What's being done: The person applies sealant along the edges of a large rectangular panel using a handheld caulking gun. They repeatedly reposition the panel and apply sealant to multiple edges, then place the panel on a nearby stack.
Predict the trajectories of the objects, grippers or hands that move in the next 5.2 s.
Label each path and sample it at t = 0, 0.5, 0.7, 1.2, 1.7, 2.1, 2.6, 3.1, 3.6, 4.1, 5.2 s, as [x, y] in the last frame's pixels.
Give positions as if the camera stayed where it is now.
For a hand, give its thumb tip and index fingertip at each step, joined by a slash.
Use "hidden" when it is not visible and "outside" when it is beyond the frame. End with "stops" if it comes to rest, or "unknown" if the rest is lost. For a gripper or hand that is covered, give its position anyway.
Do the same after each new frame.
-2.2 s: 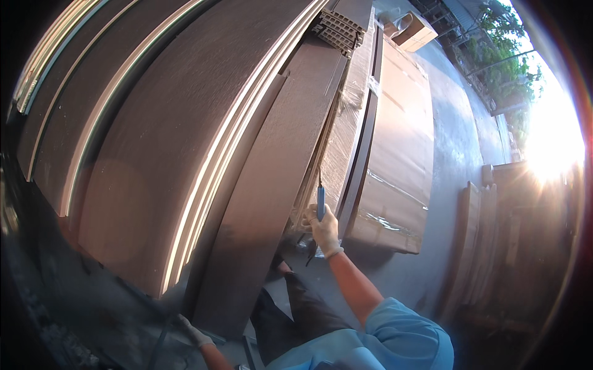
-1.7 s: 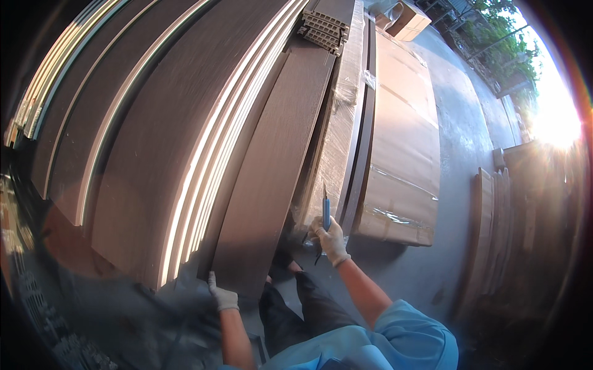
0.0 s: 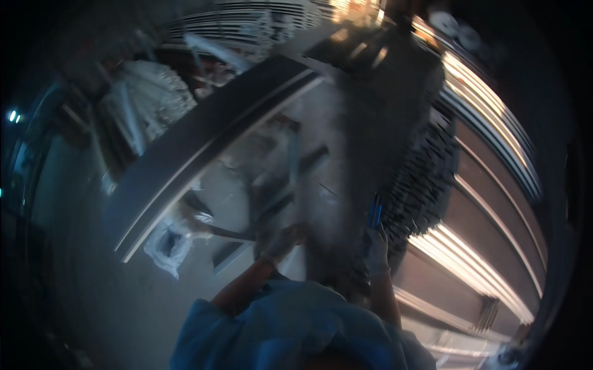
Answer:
blue utility knife: [375, 213] [320, 174] [340, 168] [365, 169] [386, 146] [341, 90] [287, 91] [312, 95] [333, 119] [275, 124] [297, 83]
long dark flexible edging strip: hidden [147, 154] [147, 154] [147, 154] [147, 154] [147, 154] [147, 154] [147, 154] [147, 154] [160, 153] [184, 145]
left hand: [304, 232]/[306, 225] [153, 167]/[149, 156] [137, 203]/[121, 199] [313, 80]/[298, 72] [284, 104]/[272, 87] [120, 277]/[114, 282] [131, 207]/[121, 207] [133, 202]/[122, 196] [142, 151]/[138, 149] [171, 139]/[169, 137] [157, 186]/[156, 184]
right hand: [367, 226]/[365, 217] [324, 181]/[320, 168] [330, 171]/[333, 169] [361, 167]/[360, 170] [381, 140]/[377, 150] [335, 85]/[333, 90] [283, 88]/[284, 95] [305, 88]/[308, 95] [321, 114]/[322, 117] [260, 133]/[262, 135] [282, 74]/[290, 75]

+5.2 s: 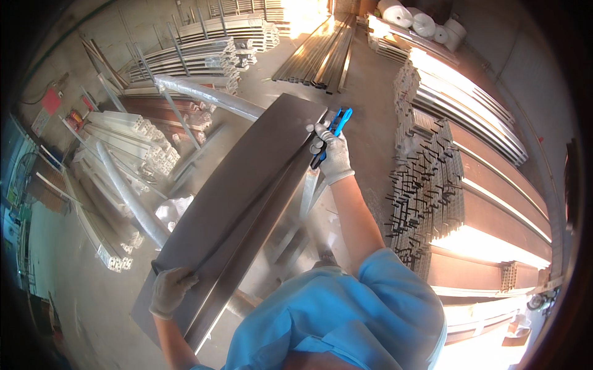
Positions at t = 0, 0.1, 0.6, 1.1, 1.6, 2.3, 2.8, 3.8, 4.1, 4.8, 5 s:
blue utility knife: [334, 133] [339, 136] [362, 164] [358, 163] [360, 131] [337, 107] [334, 109] [334, 111] [333, 109] [348, 116] [344, 114]
long dark flexible edging strip: [232, 233] [237, 249] [267, 183] [297, 193] [307, 155] [293, 161] [295, 158] [292, 147] [290, 151] [286, 171] [286, 172]
left hand: [198, 278]/[194, 275] [205, 275]/[201, 267] [252, 180]/[238, 160] [343, 120]/[337, 103] [335, 151]/[331, 136] [304, 161]/[301, 154] [301, 156]/[301, 151] [317, 124]/[316, 112] [321, 122]/[317, 111] [271, 192]/[264, 191] [272, 191]/[267, 191]
right hand: [315, 125]/[323, 124] [322, 128]/[330, 127] [348, 162]/[352, 158] [349, 168]/[348, 165] [350, 129]/[346, 127] [325, 110]/[328, 112] [321, 109]/[323, 114] [322, 109]/[324, 115] [322, 108]/[323, 113] [345, 108]/[342, 109] [343, 118]/[344, 114]

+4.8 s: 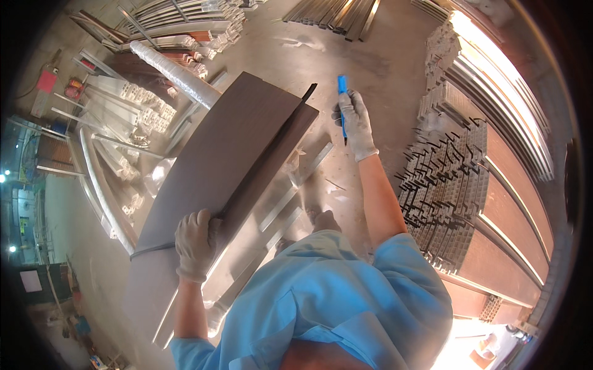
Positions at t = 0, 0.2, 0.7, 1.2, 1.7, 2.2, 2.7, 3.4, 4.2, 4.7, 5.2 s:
blue utility knife: [344, 104] [336, 102] [326, 110] [336, 121] [328, 102] [270, 177] [300, 129] [265, 180] [254, 190] [247, 203] [198, 281]
long dark flexible edging strip: [227, 205] [224, 209] [215, 221] [219, 222] [223, 222] [232, 220] [228, 219] [189, 230] [190, 274] [189, 283] [182, 293]
left hand: [216, 221]/[209, 219] [216, 222]/[211, 221] [208, 236]/[205, 231] [219, 232]/[210, 235] [226, 237]/[216, 241] [229, 235]/[219, 238] [224, 237]/[213, 241] [233, 231]/[227, 230] [179, 306]/[173, 304] [182, 305]/[178, 303] [179, 299]/[176, 296]
right hand: [340, 93]/[337, 90] [332, 109]/[337, 99] [323, 117]/[329, 109] [329, 101]/[331, 99] [328, 104]/[333, 95] [267, 180]/[272, 170] [303, 131]/[310, 121] [270, 188]/[274, 173] [252, 196]/[261, 185] [244, 208]/[254, 198] [196, 286]/[201, 275]

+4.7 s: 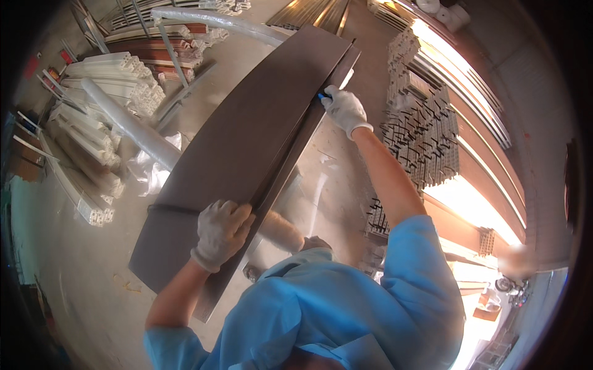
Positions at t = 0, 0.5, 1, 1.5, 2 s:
blue utility knife: [324, 97] [279, 171] [279, 169] [279, 171] [221, 288]
long dark flexible edging strip: [276, 166] [263, 185] [252, 197] [252, 202] [234, 232]
left hand: [251, 218]/[248, 211] [250, 206]/[243, 204] [181, 317]/[180, 315] [199, 311]/[198, 307] [202, 305]/[202, 302]
right hand: [324, 99]/[328, 96] [279, 176]/[283, 164] [280, 175]/[283, 160] [278, 177]/[283, 167] [222, 292]/[226, 274]

